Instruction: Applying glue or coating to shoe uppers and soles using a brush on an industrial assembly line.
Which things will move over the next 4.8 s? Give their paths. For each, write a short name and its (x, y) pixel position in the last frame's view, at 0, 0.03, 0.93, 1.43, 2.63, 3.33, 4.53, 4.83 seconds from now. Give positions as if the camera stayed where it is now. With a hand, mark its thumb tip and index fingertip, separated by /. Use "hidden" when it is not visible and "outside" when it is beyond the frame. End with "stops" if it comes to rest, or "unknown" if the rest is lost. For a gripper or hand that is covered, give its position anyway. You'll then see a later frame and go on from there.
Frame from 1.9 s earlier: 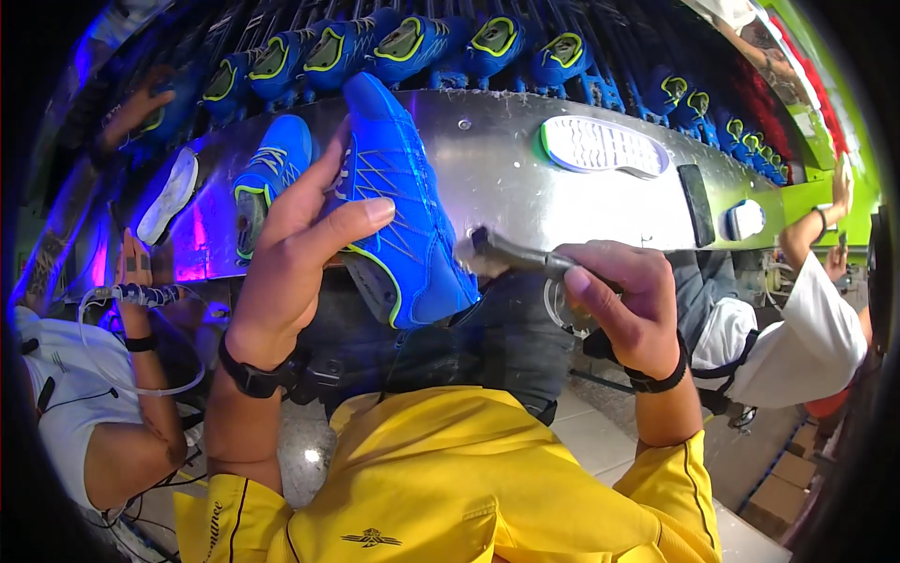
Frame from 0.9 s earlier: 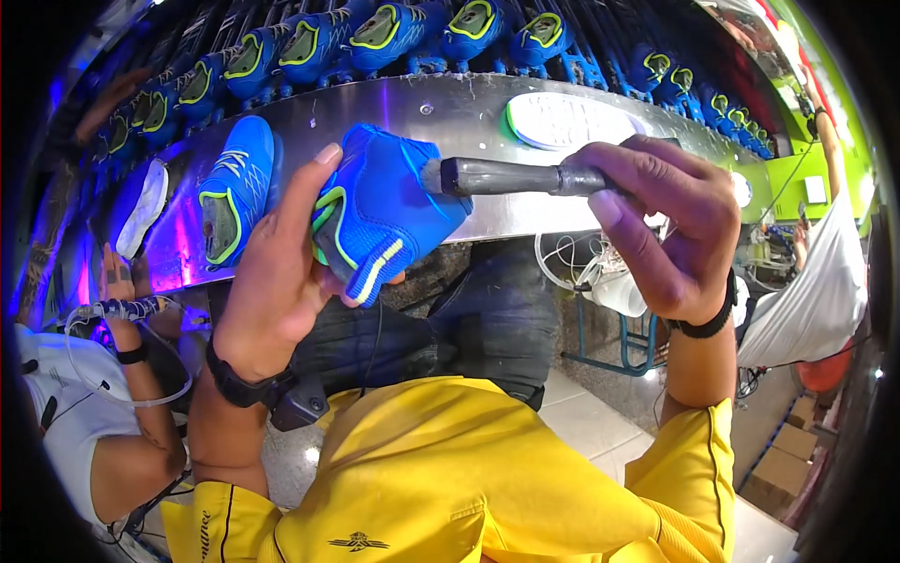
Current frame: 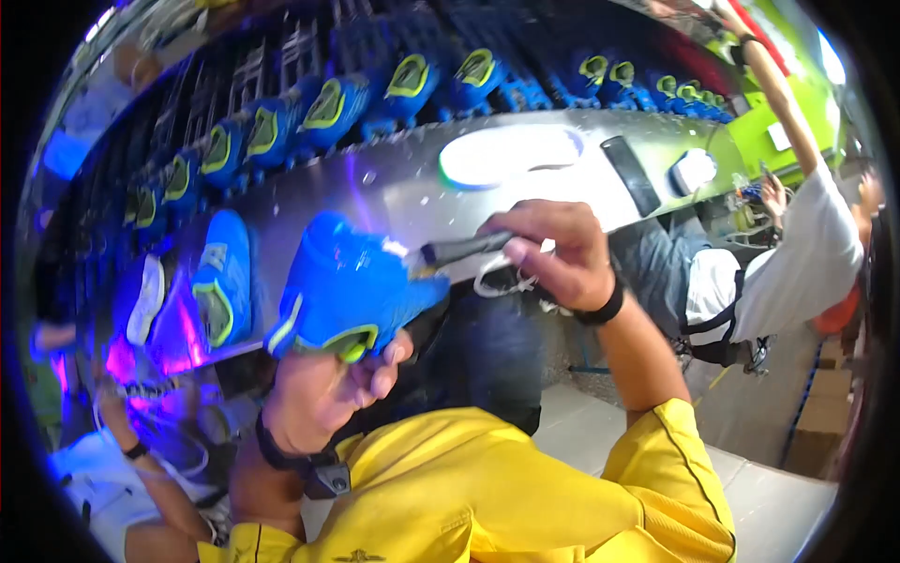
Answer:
black-handled glue brush: (461, 249) (466, 250) (560, 150) (541, 144) (553, 147) (537, 149) (268, 294) (268, 325)
blue shoe upper with lime trim: (352, 289) (354, 291) (493, 83) (518, 93) (421, 81) stops
blue shoe upper with lime trim: hidden hidden hidden hidden (384, 259) (236, 304) (252, 346) (253, 349)
left hand: (330, 289)/(388, 312) (332, 286)/(388, 310) (529, 58)/(505, 33) (548, 70)/(535, 48) (360, 330)/(335, 160) (275, 317)/(213, 273) (284, 354)/(236, 340) (283, 354)/(235, 341)
right hand: (510, 251)/(494, 225) (513, 253)/(498, 230) (567, 190)/(571, 174) (556, 186)/(565, 167) (462, 244)/(435, 243) (548, 176)/(559, 169) (327, 300)/(334, 299) (330, 330)/(331, 326)

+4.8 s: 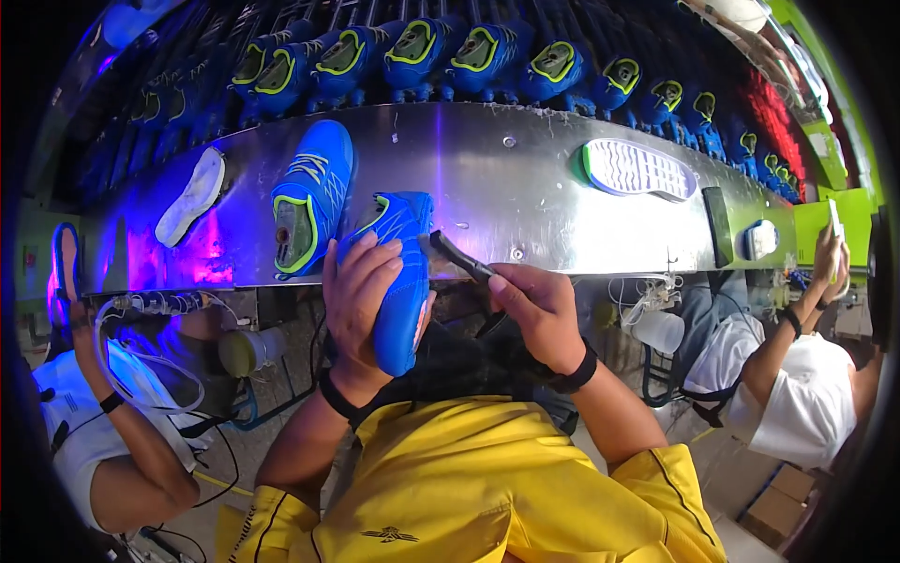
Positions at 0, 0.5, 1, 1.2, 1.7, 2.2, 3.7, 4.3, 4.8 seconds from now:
black-handled glue brush: (464, 259) (460, 273) (495, 309) (524, 297) (532, 200) (488, 207) (588, 301) (635, 245) (629, 232)
blue shoe upper with lime trim: (401, 279) (397, 280) (420, 269) (446, 252) (445, 182) (411, 144) (465, 241) (489, 233) (501, 233)
left hand: (423, 292)/(396, 265) (419, 292)/(393, 265) (441, 274)/(419, 225) (445, 251)/(435, 194) (441, 217)/(433, 141) (414, 203)/(397, 114) (455, 226)/(439, 162) (431, 207)/(475, 230) (477, 231)/(525, 272)
right hand: (491, 281)/(482, 276) (490, 293)/(477, 290) (515, 332)/(503, 318) (542, 331)/(535, 309) (563, 234)/(555, 204) (503, 236)/(498, 219) (617, 316)/(606, 303) (677, 264)/(670, 227) (651, 248)/(643, 223)

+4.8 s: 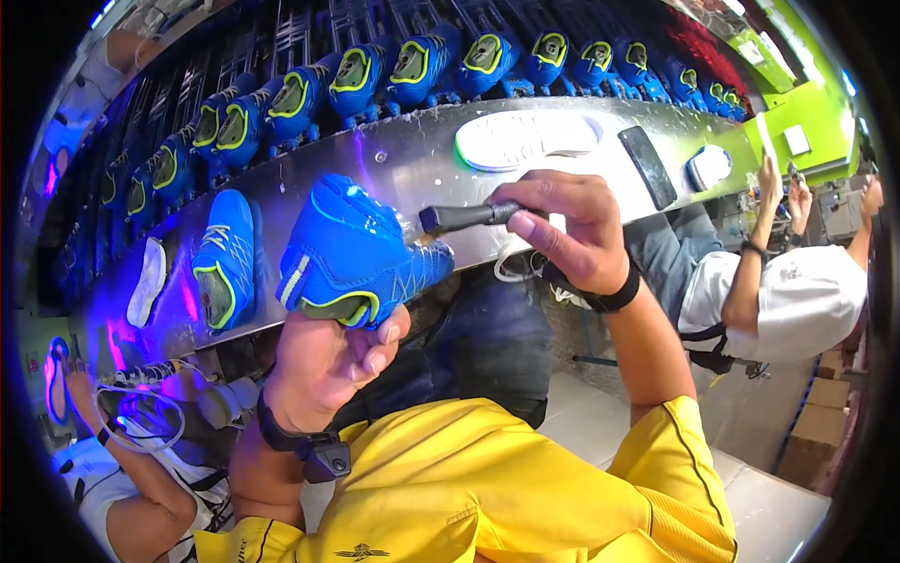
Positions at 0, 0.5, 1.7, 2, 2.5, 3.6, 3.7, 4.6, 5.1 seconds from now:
black-handled glue brush: (467, 217) (542, 206) (545, 158) (545, 158) (545, 158) (529, 143) (534, 142) (308, 263) (304, 327)
blue shoe upper with lime trim: (359, 253) (424, 222) (684, 82) (684, 77) hidden hidden hidden hidden hidden
blue shoe upper with lime trim: hidden hidden hidden hidden hidden (200, 303) (199, 282) (245, 331) (246, 335)
left hand: (337, 258)/(393, 283) (361, 190)/(415, 201) (525, 222)/(547, 193) (436, 234)/(448, 213) (435, 258)/(449, 224) (253, 341)/(187, 270) (248, 306)/(180, 254) (275, 338)/(224, 323) (269, 337)/(230, 317)
right hand: (513, 224)/(501, 199) (569, 225)/(558, 210) (686, 94)/(681, 111) (677, 68)/(678, 73) (593, 43)/(608, 61) (524, 182)/(549, 165) (540, 173)/(560, 170) (329, 283)/(338, 283) (331, 348)/(327, 347)

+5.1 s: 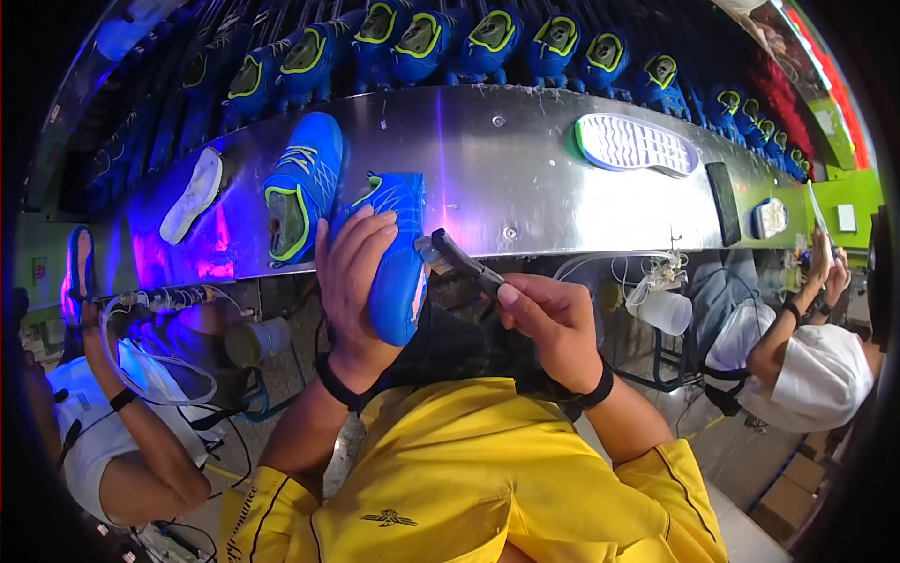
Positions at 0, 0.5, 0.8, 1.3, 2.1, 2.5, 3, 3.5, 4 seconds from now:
black-handled glue brush: (467, 263) (515, 260) (534, 208) (480, 173) (509, 214) (540, 229) (615, 258) (692, 215) (675, 216)
blue shoe upper with lime trim: (397, 256) (434, 226) (456, 192) (406, 143) (424, 221) (450, 228) (469, 199) (515, 180) (532, 199)
left hand: (416, 266)/(393, 229) (436, 229)/(420, 170) (434, 211)/(435, 135) (413, 184)/(395, 104) (434, 253)/(394, 146) (454, 256)/(439, 155) (473, 151)/(472, 126) (508, 165)/(529, 180) (524, 201)/(578, 246)
right hand: (502, 290)/(484, 291) (544, 298)/(540, 280) (579, 244)/(579, 218) (509, 200)/(503, 182) (549, 248)/(547, 235) (590, 262)/(590, 244) (667, 288)/(662, 268) (741, 254)/(748, 226) (711, 246)/(707, 220)

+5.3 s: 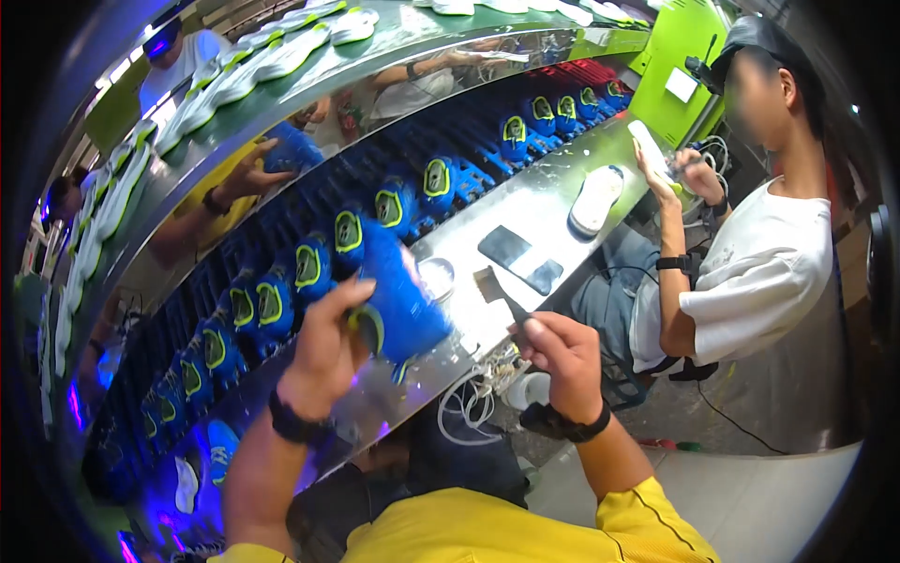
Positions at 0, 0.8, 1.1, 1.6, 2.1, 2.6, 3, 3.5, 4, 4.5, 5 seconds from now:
black-handled glue brush: (503, 298) (526, 332) (501, 356) (358, 414) (318, 432) (308, 451) (318, 482) (325, 486) (296, 445) (297, 442) (291, 436)
blue shoe upper with lime trim: (398, 296) (406, 203) (386, 219) (329, 267) stops
blue shoe upper with lime trim: (515, 137) (515, 137) (380, 221) (215, 451) (267, 491) (287, 501) (285, 500) (283, 484) (263, 450) (232, 436) (263, 469)
left hand: (367, 273)/(399, 262) (443, 173)/(429, 170) (381, 209)/(371, 202) (260, 463)/(222, 424) (296, 485)/(244, 473) (309, 498)/(270, 495) (306, 496)/(268, 491) (296, 484)/(252, 465) (277, 467)/(238, 436) (268, 457)/(226, 419) (268, 480)/(244, 432)
right hand: (527, 330)/(512, 333) (537, 355)/(526, 353) (518, 382)/(508, 379) (382, 435)/(383, 425) (338, 447)/(347, 450) (326, 459)/(334, 455) (338, 489)/(344, 494) (346, 500)/(344, 490) (314, 453)/(310, 438) stops

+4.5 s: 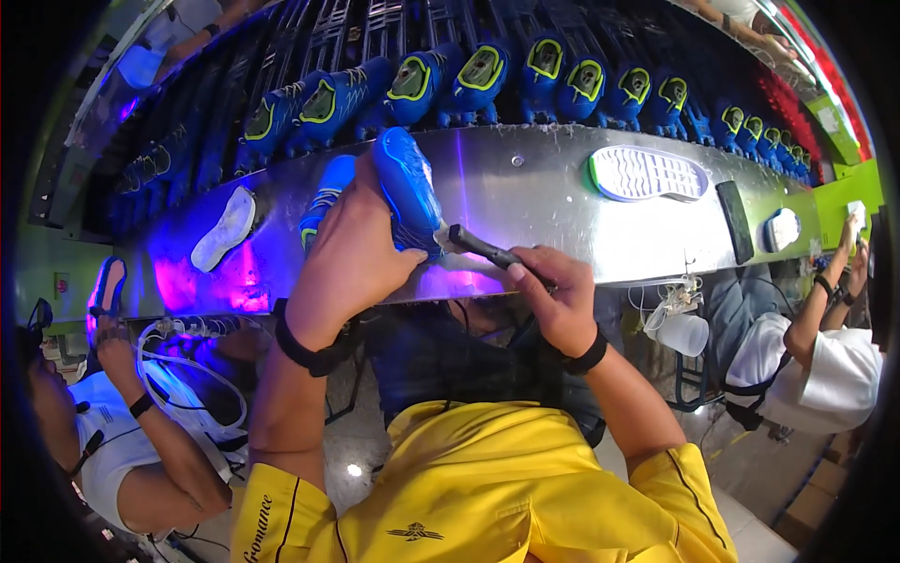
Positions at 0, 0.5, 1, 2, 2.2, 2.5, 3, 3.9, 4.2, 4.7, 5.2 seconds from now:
black-handled glue brush: (484, 248) (512, 235) (553, 245) (620, 259) (642, 235) (652, 224) (662, 249) (763, 281) (732, 283) (725, 282) (656, 272)
blue shoe upper with lime trim: (408, 190) (446, 258) (479, 280) (499, 249) (518, 246) (523, 255) (547, 263) (737, 124) (706, 131) hidden hidden
blue shoe upper with lime trim: (730, 122) (730, 122) (730, 122) (730, 122) (730, 122) (730, 122) (730, 122) (730, 122) (730, 122) (693, 104) (644, 171)
left hand: (420, 249)/(388, 168) (450, 281)/(421, 196) (487, 317)/(457, 211) (467, 205)/(486, 206) (503, 237)/(514, 233) (500, 255)/(545, 276) (530, 261)/(580, 300) (752, 123)/(726, 85) (719, 125)/(713, 99) (657, 99)/(638, 85) (513, 159)/(525, 149)
right hand: (510, 271)/(508, 260) (545, 270)/(540, 257) (588, 275)/(587, 261) (669, 285)/(666, 262) (693, 258)/(695, 233) (695, 249)/(695, 217) (694, 269)/(692, 243) (769, 302)/(750, 297) (739, 303)/(726, 296) (731, 306)/(719, 301) (667, 309)/(652, 300)

